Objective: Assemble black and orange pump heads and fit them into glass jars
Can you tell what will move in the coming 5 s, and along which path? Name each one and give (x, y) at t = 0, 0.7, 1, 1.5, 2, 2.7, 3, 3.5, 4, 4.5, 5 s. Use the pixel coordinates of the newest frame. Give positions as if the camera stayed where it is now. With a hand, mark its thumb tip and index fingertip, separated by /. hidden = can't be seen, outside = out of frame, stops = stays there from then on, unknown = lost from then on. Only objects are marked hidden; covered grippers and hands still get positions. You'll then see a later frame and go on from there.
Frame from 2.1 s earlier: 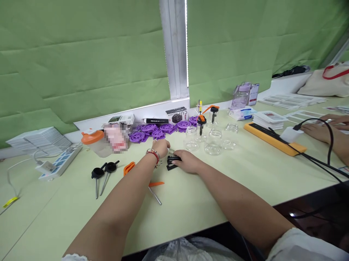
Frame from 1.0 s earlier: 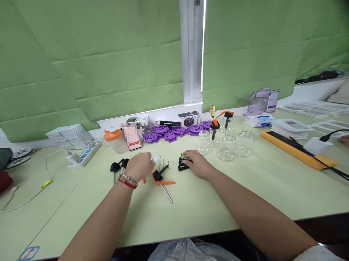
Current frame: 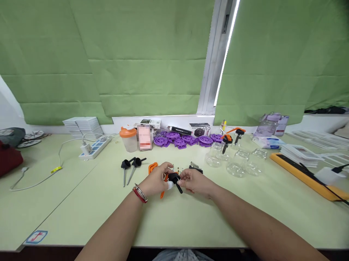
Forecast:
black pump head with metal spout: (174, 178) (164, 171) (155, 161) (167, 159) (183, 155) (185, 160) (185, 160) (183, 163) (160, 154) (114, 163) (118, 163)
orange pump lever: (163, 190) (152, 182) (153, 177) (158, 173) (162, 179) (158, 178) (158, 174) (161, 169) stops
left hand: (173, 184)/(175, 170) (163, 176)/(165, 164) (157, 164)/(157, 159) (162, 168)/(164, 161) (159, 168)/(161, 169) (160, 168)/(151, 166) (161, 170)/(152, 167) (161, 164)/(155, 165) (155, 162)/(157, 151) (118, 170)/(112, 166) (120, 167)/(113, 163)
right hand: (176, 182)/(180, 182) (175, 160)/(176, 162) (175, 173)/(174, 177) (172, 160)/(172, 163) (189, 158)/(189, 159) (191, 161)/(191, 164) (191, 162)/(190, 165) (189, 164)/(188, 167) (188, 163)/(185, 167) (198, 153)/(197, 151) (229, 141)/(224, 138)

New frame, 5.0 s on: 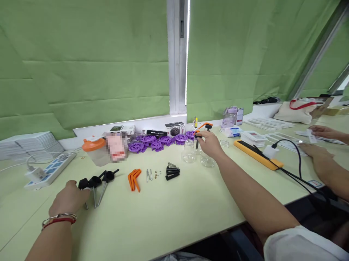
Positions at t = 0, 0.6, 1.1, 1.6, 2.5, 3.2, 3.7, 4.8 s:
black pump head with metal spout: (198, 136) (198, 135) (197, 114) (143, 170) (125, 175) (132, 180) stops
orange pump lever: (197, 132) (197, 121) (196, 110) (145, 165) (135, 170) (143, 177) stops
clear glass jar: (197, 147) (199, 146) (193, 130) (147, 189) (131, 205) (133, 211) (133, 209) (132, 209)
black pump tube: (197, 144) (198, 144) (193, 127) (174, 148) (128, 195) (134, 201) stops
left hand: (88, 189)/(79, 186) (87, 183)/(80, 178) (104, 174)/(98, 168) (153, 181)/(145, 156) (125, 172)/(136, 169) (133, 178)/(145, 173) (138, 178)/(144, 173) (136, 177)/(141, 175)
right hand: (199, 138)/(195, 136) (197, 138)/(198, 136) (192, 118)/(196, 112) (146, 174)/(147, 166) (162, 173)/(165, 164) (158, 160)/(162, 170) (155, 168)/(159, 173) (156, 165)/(161, 171)

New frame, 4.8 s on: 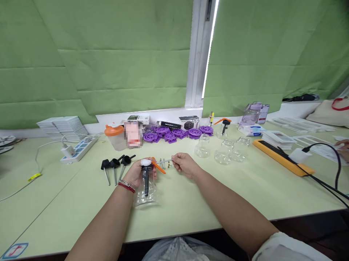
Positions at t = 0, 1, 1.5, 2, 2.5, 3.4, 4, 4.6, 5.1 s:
black pump head with metal spout: (147, 166) (141, 163) (140, 160) (148, 162) (146, 162) (143, 165) (138, 161) (140, 161) (146, 163)
orange pump lever: (158, 166) (152, 160) (150, 153) (150, 149) (150, 148) (150, 152) (142, 147) (144, 147) (150, 149)
clear glass jar: (146, 191) (145, 184) (153, 176) (169, 163) (167, 163) (161, 169) (214, 159) (207, 156) (208, 152)
black pump tube: (146, 183) (144, 179) (150, 171) (162, 162) (161, 162) (151, 167) (152, 158) (155, 160) (162, 162)
left hand: (151, 163)/(155, 162) (144, 158)/(148, 155) (141, 152)/(144, 153) (150, 154)/(150, 159) (149, 152)/(147, 160) (149, 154)/(146, 162) (141, 151)/(137, 158) (142, 152)/(139, 158) (148, 153)/(148, 160)
right hand: (170, 155)/(174, 161) (173, 170)/(170, 172) (169, 157)/(166, 169) (172, 154)/(170, 158) (175, 152)/(168, 152) (165, 177)/(156, 182) (207, 167)/(217, 151) (203, 163)/(213, 152) (196, 163)/(196, 149)

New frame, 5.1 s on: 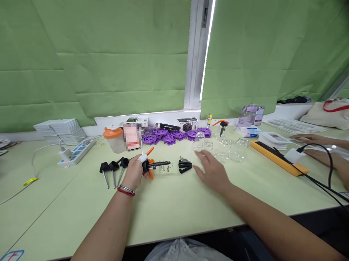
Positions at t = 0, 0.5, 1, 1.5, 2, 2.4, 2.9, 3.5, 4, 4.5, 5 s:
black pump head with metal spout: (146, 165) (164, 166) (162, 177) stops
orange pump lever: (149, 152) (163, 176) (166, 192) stops
black pump tube: (161, 164) (177, 166) (171, 178) stops
left hand: (148, 156)/(147, 163) (156, 163)/(154, 157) (167, 181)/(164, 178) (169, 180)/(165, 177) (167, 180)/(164, 178) stops
right hand: (195, 165)/(195, 151) (182, 168)/(177, 172) (176, 178)/(174, 173) (173, 177)/(170, 168) (174, 178)/(172, 175) stops

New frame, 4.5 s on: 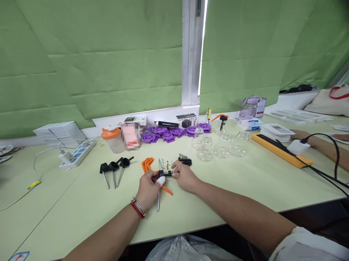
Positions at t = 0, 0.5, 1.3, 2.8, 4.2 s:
black pump tube: (170, 173) (169, 173) (183, 174) (185, 172) (187, 169)
right hand: (173, 174)/(171, 171) (173, 174)/(171, 171) (184, 175)/(183, 175) (188, 173)/(185, 172) (189, 172)/(187, 170)

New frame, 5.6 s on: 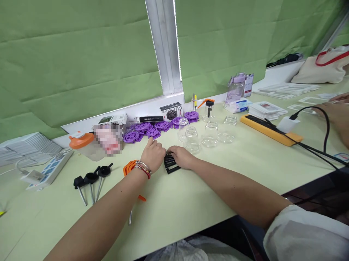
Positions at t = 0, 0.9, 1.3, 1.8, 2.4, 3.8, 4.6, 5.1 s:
black pump head with metal spout: hidden hidden hidden (138, 184) (143, 180) (152, 204) (142, 216) (131, 178)
orange pump lever: (141, 198) (141, 198) (141, 198) (141, 198) (141, 199) (138, 225) (122, 237) (127, 198)
thin metal plunger pin: hidden hidden hidden hidden (151, 184) (155, 190) (145, 175) (139, 166)
left hand: (161, 153)/(163, 157) (162, 149)/(166, 149) (163, 148)/(167, 147) (136, 173)/(127, 180) (145, 186)/(140, 183) (155, 218)/(151, 216) (138, 235)/(148, 225) (136, 187)/(140, 175)
right hand: (173, 154)/(167, 155) (174, 153)/(169, 144) (173, 155)/(167, 147) (174, 155)/(168, 147) (151, 185)/(157, 193) (149, 185)/(154, 186) (139, 176)/(141, 177) (142, 168)/(141, 176)

